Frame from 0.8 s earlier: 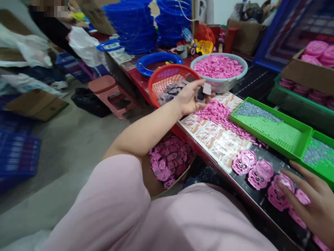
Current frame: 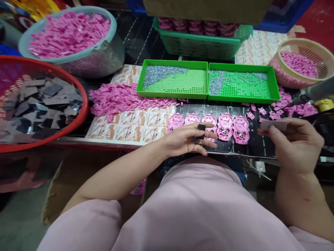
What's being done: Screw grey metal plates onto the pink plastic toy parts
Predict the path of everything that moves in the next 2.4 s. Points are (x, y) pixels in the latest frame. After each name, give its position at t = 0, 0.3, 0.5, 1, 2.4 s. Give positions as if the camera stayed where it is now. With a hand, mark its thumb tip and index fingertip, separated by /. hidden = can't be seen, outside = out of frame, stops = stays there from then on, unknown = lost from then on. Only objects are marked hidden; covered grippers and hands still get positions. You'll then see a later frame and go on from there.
small stack of grey metal plates: (201, 130) (215, 138) (220, 138) (216, 147) (195, 148)
grey metal plate: (273, 126) (253, 131) (244, 134) (244, 135) hidden
left hand: (210, 133)/(213, 129) (223, 142)/(225, 142) (228, 140)/(223, 147) (227, 146)/(226, 153) (200, 149)/(206, 144)
right hand: (266, 129)/(274, 121) (257, 141)/(251, 129) (251, 141)/(244, 134) (237, 149)/(236, 142) (214, 135)/(210, 128)

